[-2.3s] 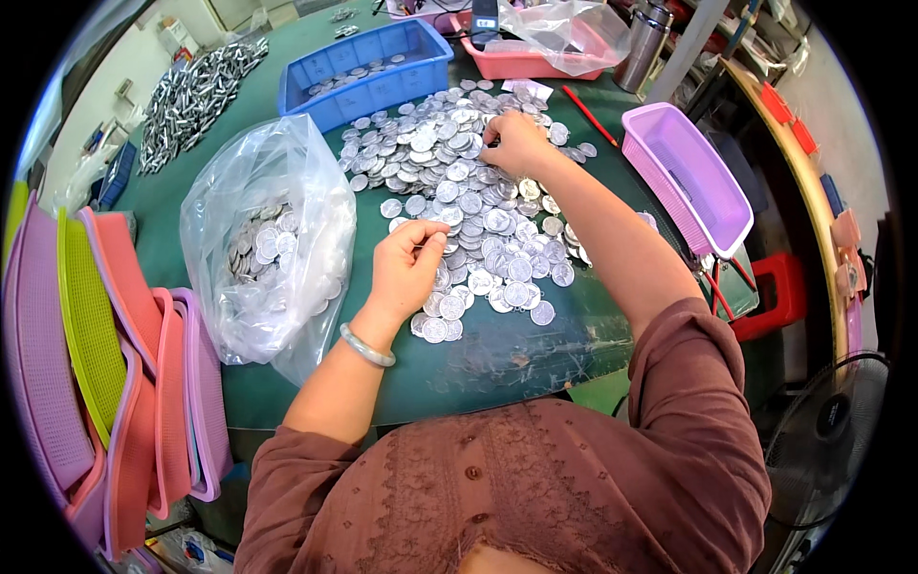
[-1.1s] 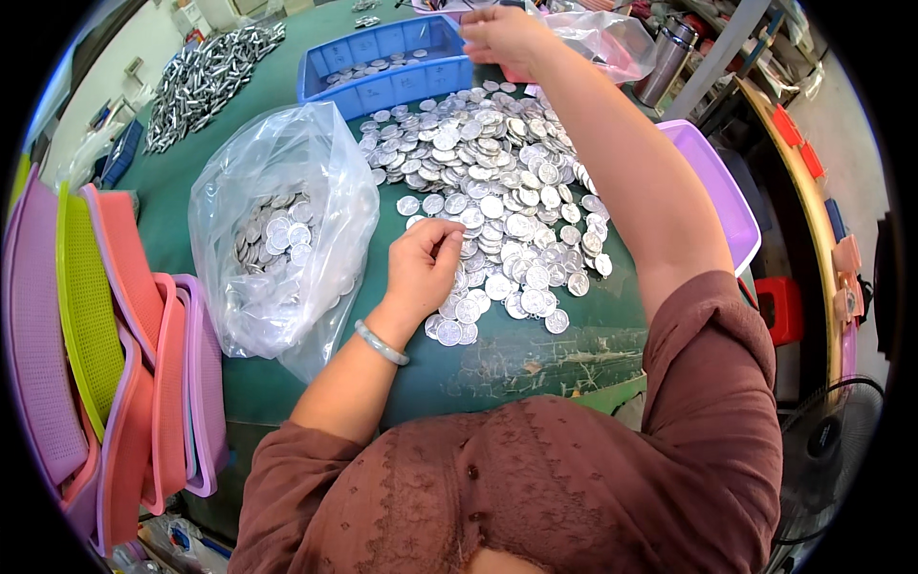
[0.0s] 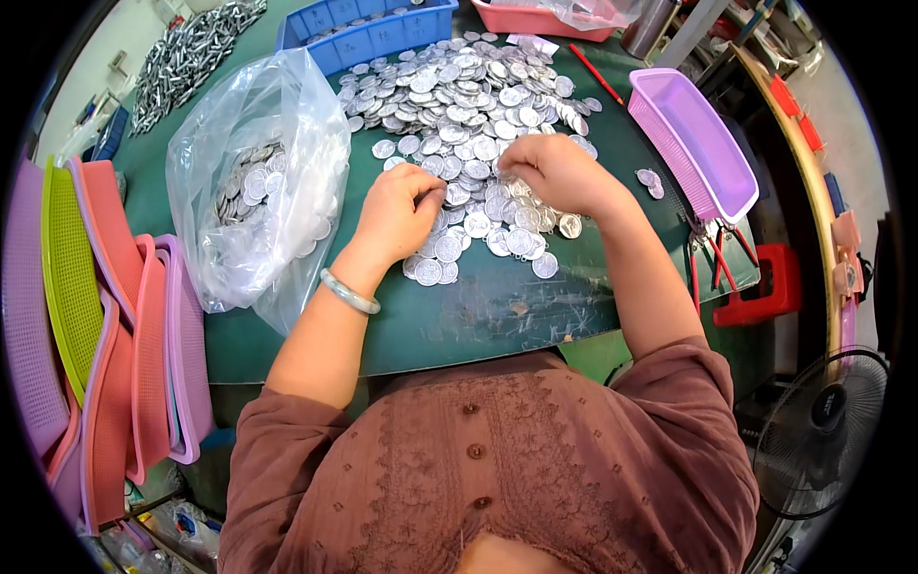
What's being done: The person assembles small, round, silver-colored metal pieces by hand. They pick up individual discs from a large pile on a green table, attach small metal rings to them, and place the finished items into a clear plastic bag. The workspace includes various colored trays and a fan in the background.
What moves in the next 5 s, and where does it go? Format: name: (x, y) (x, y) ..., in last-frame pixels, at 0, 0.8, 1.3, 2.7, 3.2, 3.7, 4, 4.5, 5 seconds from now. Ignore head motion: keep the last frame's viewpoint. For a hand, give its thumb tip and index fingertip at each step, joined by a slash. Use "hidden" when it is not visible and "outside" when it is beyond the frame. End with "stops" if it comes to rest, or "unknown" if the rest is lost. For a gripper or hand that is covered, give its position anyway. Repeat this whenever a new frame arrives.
silver metal disc: hidden (476, 172) (460, 181) (455, 173) (434, 165) (403, 200) hidden hidden hidden
left hand: (438, 194)/(440, 187) (443, 189)/(443, 180) (443, 180)/(450, 181) (435, 172)/(444, 179) (422, 168)/(429, 164) (407, 167)/(414, 161) (423, 176)/(424, 165) (417, 179)/(425, 173) (418, 182)/(410, 163)
right hand: (515, 171)/(508, 167) (487, 172)/(483, 158) (478, 173)/(471, 167) (479, 172)/(467, 171) (492, 157)/(496, 161) (458, 174)/(462, 160) (458, 175)/(462, 160) (447, 183)/(455, 165) (453, 182)/(455, 167)

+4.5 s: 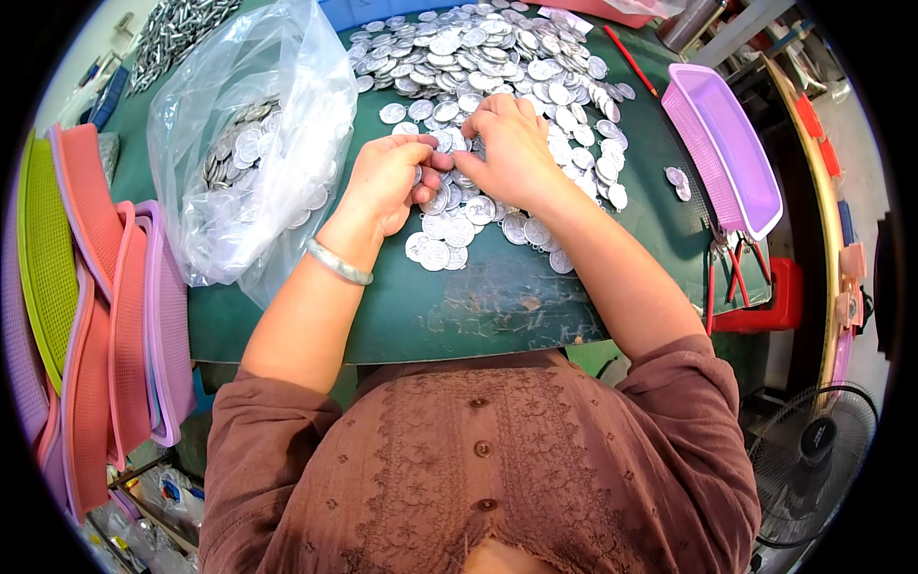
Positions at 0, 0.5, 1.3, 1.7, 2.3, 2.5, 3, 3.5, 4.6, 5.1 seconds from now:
left hand: (428, 149)/(438, 143) (429, 152)/(421, 130) (448, 137)/(458, 141) (447, 137)/(455, 138) (446, 134)/(456, 128) (452, 139)/(459, 125) (454, 142)/(460, 132) (451, 141)/(458, 128) (452, 142)/(463, 141) (458, 149)/(462, 131)
right hand: (462, 156)/(472, 137) (468, 156)/(472, 140) (489, 127)/(479, 130) (488, 134)/(485, 131) (488, 140)/(490, 135) (485, 146)/(489, 140) (486, 148)/(488, 142) (486, 147)/(486, 141) (485, 149)/(480, 147) (488, 141)/(489, 131)

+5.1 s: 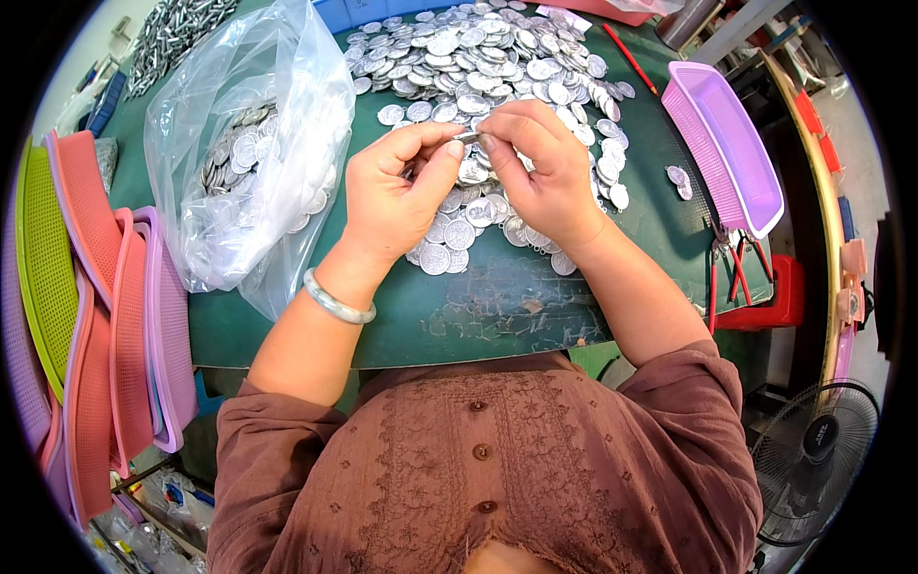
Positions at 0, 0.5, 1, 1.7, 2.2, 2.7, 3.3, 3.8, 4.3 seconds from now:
silver metal disc: (468, 135) (466, 148) (474, 162) (476, 163) (468, 151) (461, 137) (412, 156) hidden hidden
left hand: (457, 151)/(461, 133) (448, 149)/(457, 147) (453, 152)/(466, 159) (448, 154)/(465, 160) (443, 141)/(453, 148) (441, 133)/(453, 128) (410, 128)/(423, 131) (444, 146)/(448, 144) (447, 144)/(447, 133)
right hand: (488, 143)/(489, 132) (486, 149)/(483, 139) (487, 146)/(479, 147) (487, 146)/(479, 150) (485, 145)/(479, 146) (483, 148)/(480, 139) (486, 183)/(481, 167) (484, 156)/(473, 135) (488, 155)/(479, 144)

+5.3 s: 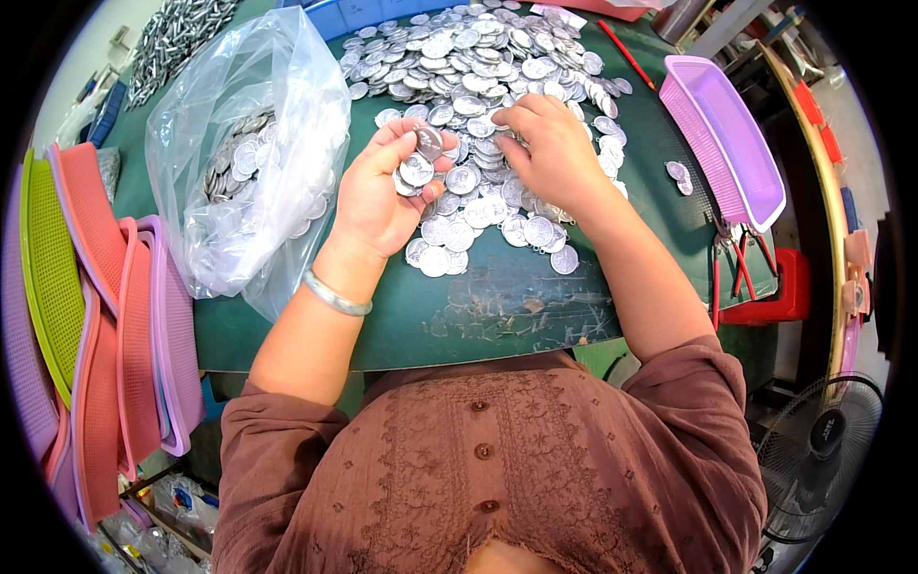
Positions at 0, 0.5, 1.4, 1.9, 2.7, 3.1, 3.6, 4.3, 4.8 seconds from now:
silver metal disc: (427, 142) (415, 167) (425, 173) hidden hidden hidden hidden hidden hidden
silver metal disc: hidden hidden hidden (480, 139) (461, 138) (452, 148) (417, 180) hidden hidden
left hand: (406, 127)/(425, 128) (415, 138)/(437, 137) (386, 114)/(455, 128) (449, 150)/(457, 146) (444, 142)/(453, 132) (433, 135)/(448, 127) (422, 137)/(434, 142) (453, 155)/(456, 153) (450, 149)/(452, 147)
right hand: (506, 140)/(502, 124) (492, 135)/(490, 121) (501, 145)/(488, 127) (494, 136)/(492, 133) (485, 148)/(476, 134) (491, 142)/(482, 128) (470, 122)/(478, 111) (491, 148)/(478, 131) (494, 152)/(484, 150)

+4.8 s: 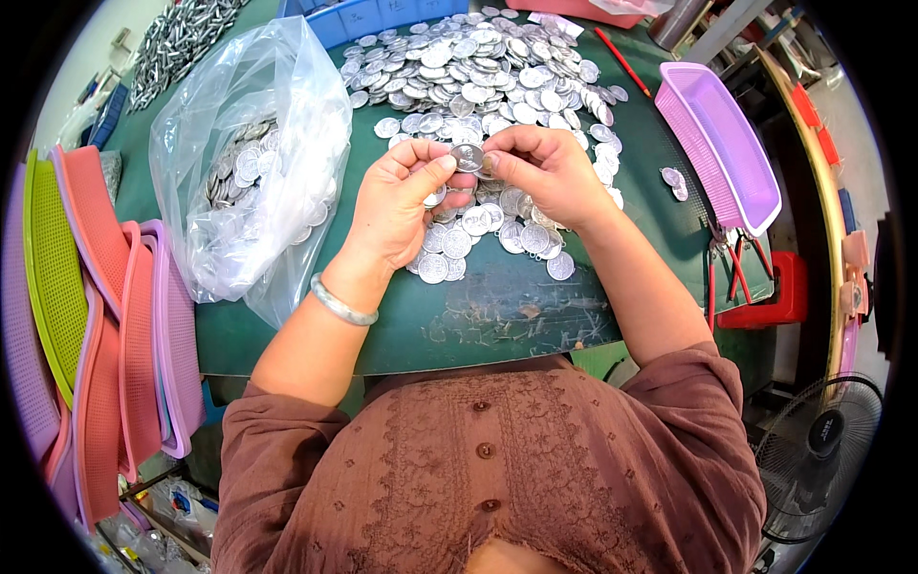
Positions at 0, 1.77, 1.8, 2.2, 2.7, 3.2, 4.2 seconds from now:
silver metal disc: (468, 158) (605, 186) (619, 206) (651, 252) (653, 254) stops
silver metal disc: hidden hidden hidden (608, 198) (605, 215) (525, 202) (513, 215)
left hand: (449, 157)/(450, 156) (450, 160)/(467, 164) (453, 161)/(468, 166) (459, 173)/(474, 172) (464, 182)/(481, 180) (504, 214)/(506, 205) (499, 217)/(499, 207)
right hand: (491, 161)/(482, 158) (622, 188)/(623, 193) (637, 199)/(638, 205) (657, 237)/(660, 230) (616, 217)/(620, 212) (545, 214)/(549, 208) (530, 227)/(523, 221)

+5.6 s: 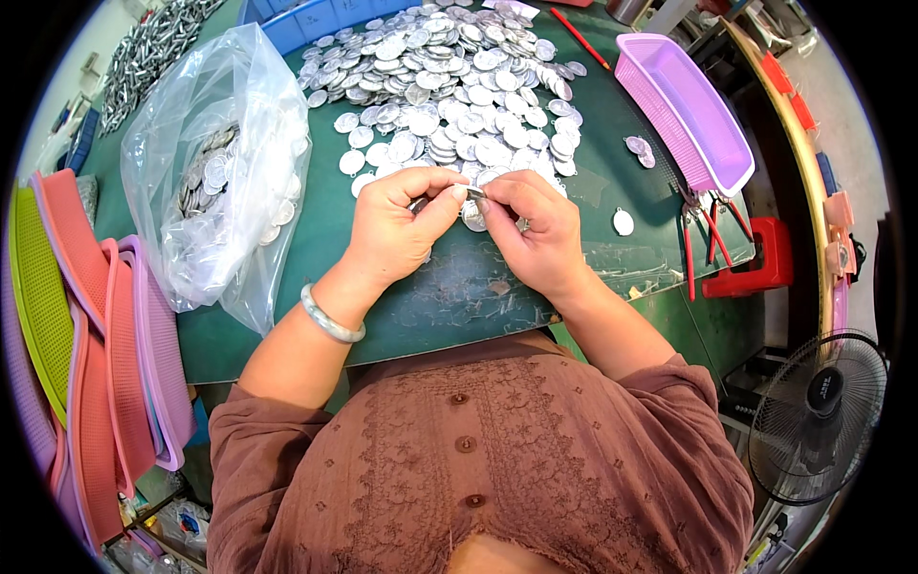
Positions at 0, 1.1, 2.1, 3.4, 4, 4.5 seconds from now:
right hand: (489, 207)/(490, 195) (499, 192)/(490, 196) (484, 211)/(480, 210) (491, 208)/(491, 205) (495, 204)/(486, 208) (500, 196)/(490, 203)

